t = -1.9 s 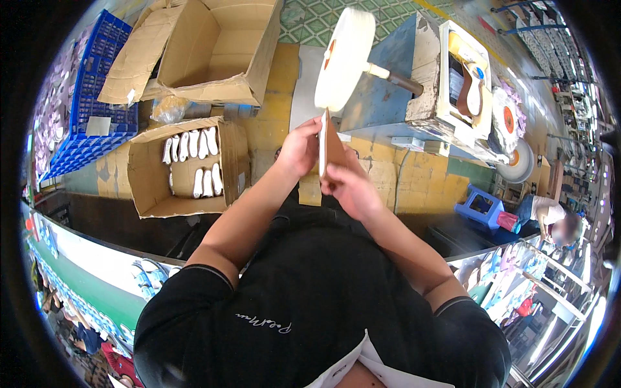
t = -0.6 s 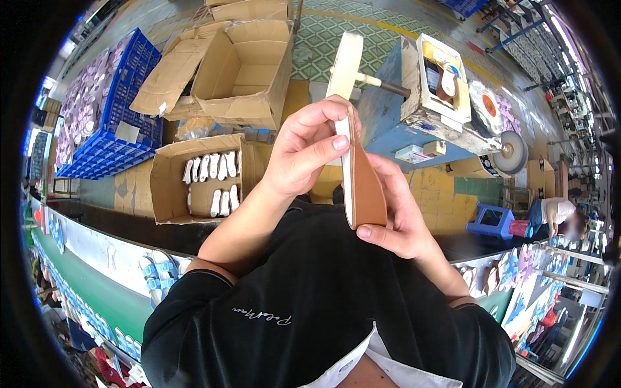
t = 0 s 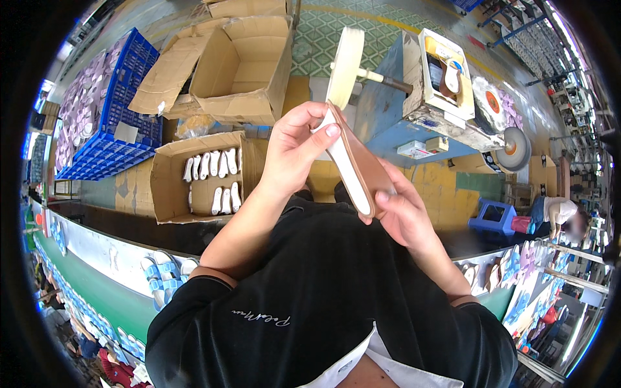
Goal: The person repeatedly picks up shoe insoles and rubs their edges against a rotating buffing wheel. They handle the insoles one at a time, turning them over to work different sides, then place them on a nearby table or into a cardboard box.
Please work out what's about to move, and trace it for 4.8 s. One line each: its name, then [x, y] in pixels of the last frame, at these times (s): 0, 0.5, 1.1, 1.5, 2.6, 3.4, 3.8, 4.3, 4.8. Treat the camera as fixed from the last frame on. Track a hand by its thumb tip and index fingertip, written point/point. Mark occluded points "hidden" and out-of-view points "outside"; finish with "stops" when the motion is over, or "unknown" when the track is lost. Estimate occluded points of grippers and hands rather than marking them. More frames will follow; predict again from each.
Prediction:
brown wedge sole with white insole: [355, 163] [343, 144] [338, 125] [337, 123] [350, 144] [368, 172] [368, 163] [374, 156] [363, 143]
left hand: [333, 130]/[337, 121] [325, 128]/[330, 129] [320, 115]/[322, 115] [321, 111]/[325, 112] [331, 118]/[335, 117] [347, 142]/[350, 121] [331, 126]/[349, 119] [331, 130]/[339, 106] [310, 125]/[315, 112]
right hand: [375, 193]/[362, 156] [347, 148]/[348, 153] [339, 123]/[343, 134] [334, 122]/[340, 132] [347, 175]/[360, 154] [361, 205]/[378, 169] [364, 201]/[385, 168] [372, 187]/[389, 160] [374, 185]/[388, 161]

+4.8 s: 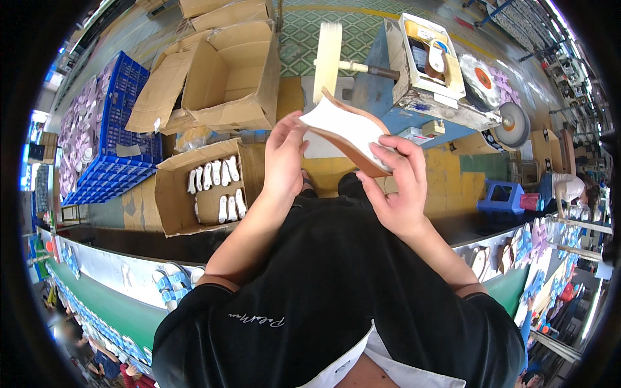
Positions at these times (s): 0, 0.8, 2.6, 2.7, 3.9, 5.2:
brown wedge sole with white insole: [349, 134] [303, 162] [458, 67] [468, 63] [445, 47] [445, 47]
brown wedge sole with white insole: [435, 57] [435, 57] [435, 57] [435, 57] [434, 57] [318, 135]
left hand: [297, 123]/[301, 110] [270, 118]/[303, 143] [355, 157]/[355, 148] [355, 158]/[354, 151] [342, 174]/[342, 169] [327, 163]/[324, 95]
right hand: [364, 175]/[374, 148] [344, 225]/[343, 209] [441, 90]/[460, 86] [457, 77]/[476, 79] [422, 67]/[444, 67] [339, 189]/[360, 134]

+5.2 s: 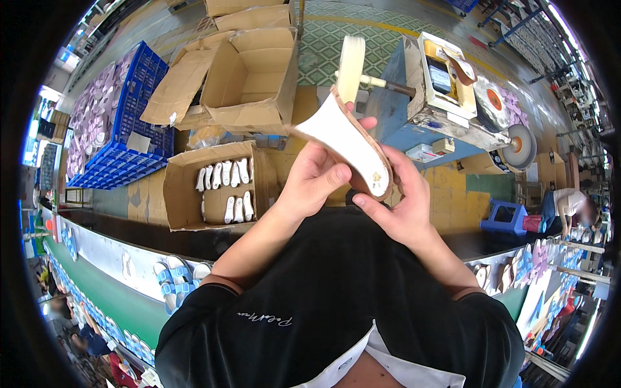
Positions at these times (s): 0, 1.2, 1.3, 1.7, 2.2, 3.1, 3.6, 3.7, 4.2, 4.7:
brown wedge sole with white insole: [346, 142] [322, 161] [323, 163] [342, 175] [343, 173] [345, 175] [344, 185] stops
left hand: [350, 168]/[349, 106] [307, 126]/[339, 137] [307, 128]/[338, 143] [329, 133]/[355, 148] [330, 133]/[347, 137] [331, 137]/[363, 145] [337, 156]/[369, 167] stops
right hand: [357, 196]/[380, 145] [343, 224]/[350, 180] [354, 204]/[363, 170] [355, 162]/[359, 145] [355, 154]/[357, 152] [380, 162]/[384, 156] [379, 184]/[379, 175] [378, 184]/[377, 176] [374, 180]/[374, 173] [375, 163]/[377, 146]

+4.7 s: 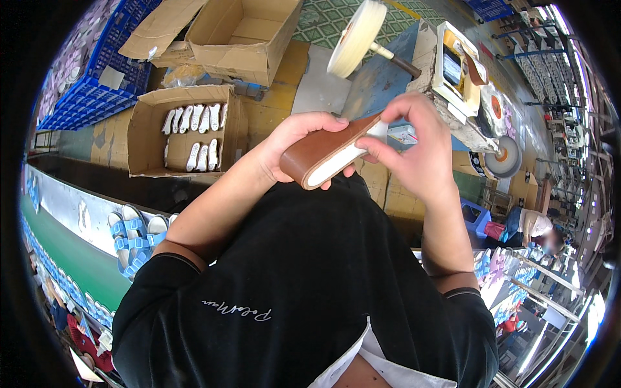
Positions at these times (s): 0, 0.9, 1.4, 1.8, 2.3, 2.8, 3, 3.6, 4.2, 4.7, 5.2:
brown wedge sole with white insole: [331, 150] [336, 138] [328, 125] [331, 107] [332, 94] [334, 93] [333, 92] [339, 106] [353, 110] [338, 108] [337, 95]
left hand: [337, 116]/[368, 134] [336, 113]/[358, 112] [313, 96]/[314, 86] [318, 91]/[322, 88] [317, 86]/[326, 88] [325, 84]/[335, 86] [321, 84]/[332, 88] [329, 93]/[339, 97] [343, 94]/[357, 54] [326, 97]/[332, 89] [329, 91]/[338, 94]
right hand: [376, 133]/[386, 115] [369, 136]/[400, 94] [320, 154]/[335, 110] [326, 110]/[332, 111] [324, 83]/[333, 95] [326, 82]/[336, 96] [325, 80]/[335, 95] [328, 104]/[344, 106] [330, 165]/[363, 100] [327, 124]/[341, 99] [330, 87]/[340, 95]

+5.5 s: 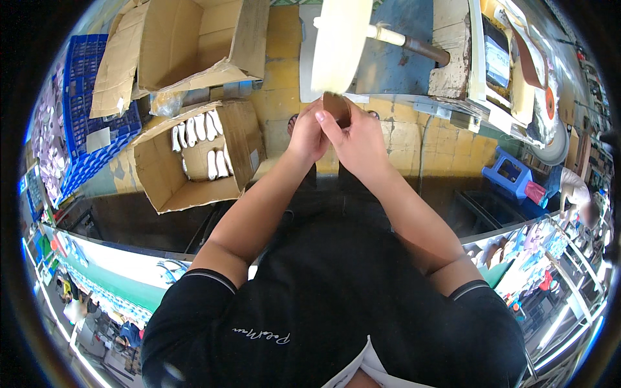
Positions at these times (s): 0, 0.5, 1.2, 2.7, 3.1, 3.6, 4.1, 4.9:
brown wedge sole with white insole: [336, 108] [343, 109] [348, 179] [320, 111] [308, 102] [315, 104] [315, 109] [353, 268]
left hand: [328, 104]/[341, 101] [334, 103]/[344, 102] [334, 164]/[346, 124] [303, 98]/[292, 97] [293, 85]/[284, 83] [300, 88]/[293, 83] [307, 98]/[296, 80] [328, 270]/[313, 238]
right hand: [317, 117]/[341, 103] [322, 114]/[342, 111] [331, 218]/[352, 163] [335, 115]/[344, 105] [322, 110]/[334, 104] [329, 112]/[342, 103] [324, 130]/[343, 122] [367, 258]/[406, 284]

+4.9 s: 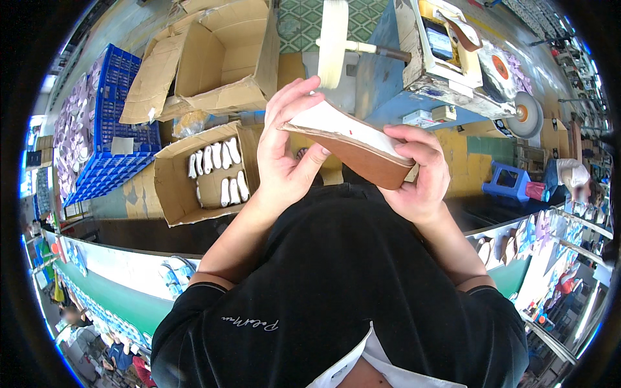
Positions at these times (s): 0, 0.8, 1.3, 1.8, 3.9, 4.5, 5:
brown wedge sole with white insole: [462, 31] [462, 31] [462, 31] [453, 19] [319, 135] [326, 142] [335, 153]
brown wedge sole with white insole: [354, 144] [366, 154] [323, 126] [321, 133] [337, 170] [308, 123] [352, 165]
thin rubber band: hidden hidden hidden hidden hidden [335, 142] [353, 124]
left hand: [334, 146]/[321, 97] [271, 110]/[308, 94] [324, 120]/[339, 108] [297, 119]/[327, 117] [322, 136]/[316, 116] [329, 132]/[327, 120] [328, 174]/[328, 141]
right hand: [368, 163]/[401, 146] [371, 171]/[393, 154] [423, 67]/[422, 82] [451, 34]/[473, 28] [438, 70]/[432, 67] [338, 143]/[340, 138] [363, 92]/[356, 96]

